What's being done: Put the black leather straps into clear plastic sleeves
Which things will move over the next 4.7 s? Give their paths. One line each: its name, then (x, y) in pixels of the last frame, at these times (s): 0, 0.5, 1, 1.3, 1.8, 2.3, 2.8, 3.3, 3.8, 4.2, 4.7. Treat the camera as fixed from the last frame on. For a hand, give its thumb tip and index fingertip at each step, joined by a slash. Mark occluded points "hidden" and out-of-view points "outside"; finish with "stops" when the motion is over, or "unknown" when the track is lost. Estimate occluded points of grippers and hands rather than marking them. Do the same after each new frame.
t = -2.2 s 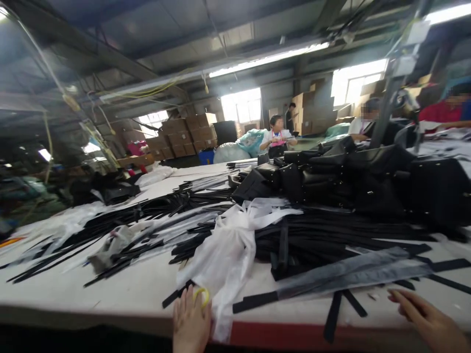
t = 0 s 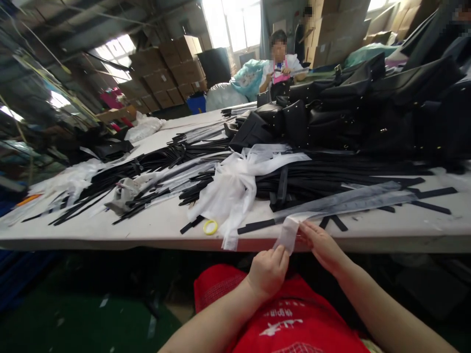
clear plastic sleeve: (288, 233) (280, 245) (277, 265) (274, 254) (283, 262) (266, 261) (264, 250) (271, 239) (310, 286) (289, 274) (282, 269)
black leather strap: hidden hidden hidden hidden hidden hidden hidden (341, 171) (346, 185) (284, 229) (316, 209)
left hand: (286, 257)/(287, 255) (295, 281)/(295, 278) (265, 239)/(277, 257) (266, 235)/(267, 238) (273, 237)/(276, 237) (260, 238)/(261, 241) (269, 244)/(265, 249) (275, 242)/(273, 248) (306, 283)/(309, 287) (298, 266)/(297, 269) (289, 265)/(287, 268)
right hand: (299, 224)/(291, 227) (279, 241)/(278, 241) (279, 267)/(269, 258) (283, 272)/(272, 260) (275, 250)/(273, 257) (269, 243)/(270, 250) (293, 185)/(294, 184) (311, 164)/(314, 172) (363, 146)/(387, 157) (286, 245)/(280, 254) (286, 232)/(284, 236)

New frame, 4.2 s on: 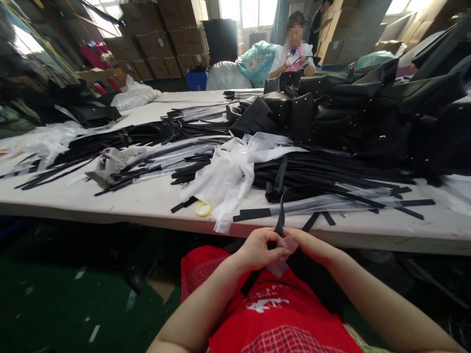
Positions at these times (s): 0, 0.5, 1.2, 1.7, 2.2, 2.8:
clear plastic sleeve: (280, 259) (274, 255) (259, 249) (265, 257) (280, 234) (277, 243)
black leather strap: (281, 218) (314, 202) (329, 201) (321, 205) (299, 214) (298, 221)
left hand: (291, 253)/(289, 256) (281, 251)/(278, 254) (270, 242)/(267, 244) (276, 233)/(278, 246) (284, 231)/(285, 240) (284, 237)/(284, 247)
right hand: (282, 233)/(272, 241) (282, 221)/(278, 225) (295, 216)/(286, 219) (288, 216)/(278, 218) (290, 217)/(279, 214) (309, 198)/(293, 198)

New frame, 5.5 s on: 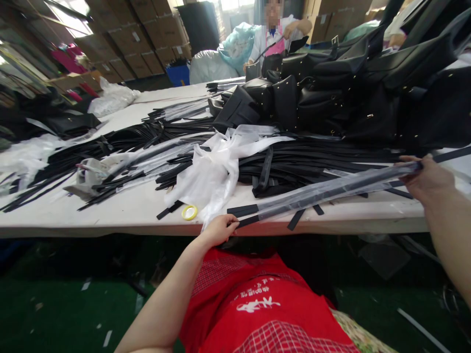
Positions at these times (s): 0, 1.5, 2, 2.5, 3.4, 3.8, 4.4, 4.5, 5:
clear plastic sleeve: (331, 189) (338, 179) (300, 196) (311, 193) stops
black leather strap: (346, 186) (358, 173) (310, 193) (316, 192) stops
clear plastic sleeve: hidden hidden hidden hidden (261, 141) (293, 164) (255, 239) (249, 244) (247, 235)
left hand: (239, 224)/(238, 227) (229, 220)/(229, 221) (230, 218)/(231, 209) (192, 223)/(187, 214) (249, 152)/(250, 154) (263, 176)/(262, 178) (244, 233)/(250, 240) (243, 224)/(250, 230) (243, 215)/(242, 218)
right hand: (430, 159)/(406, 161) (460, 135)/(433, 146) (350, 177)/(349, 175) (282, 229)/(279, 230) unknown

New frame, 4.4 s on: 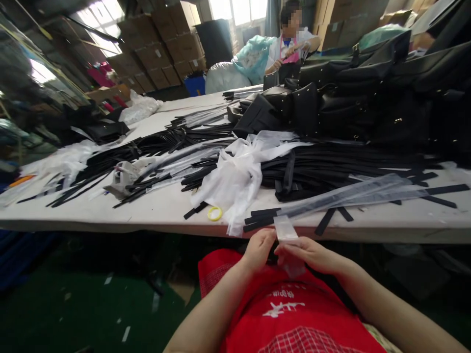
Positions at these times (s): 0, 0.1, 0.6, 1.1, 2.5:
clear plastic sleeve: (288, 241) (283, 245) (278, 237) (277, 243) (296, 262)
left hand: (278, 234)/(282, 242) (277, 225)/(281, 232) (276, 216)/(274, 220) (277, 225)/(275, 230) (296, 259)/(293, 266)
right hand: (284, 246)/(276, 257) (279, 257)/(273, 269) (277, 259)/(271, 254) (282, 218)/(280, 225) (365, 134)/(369, 145)

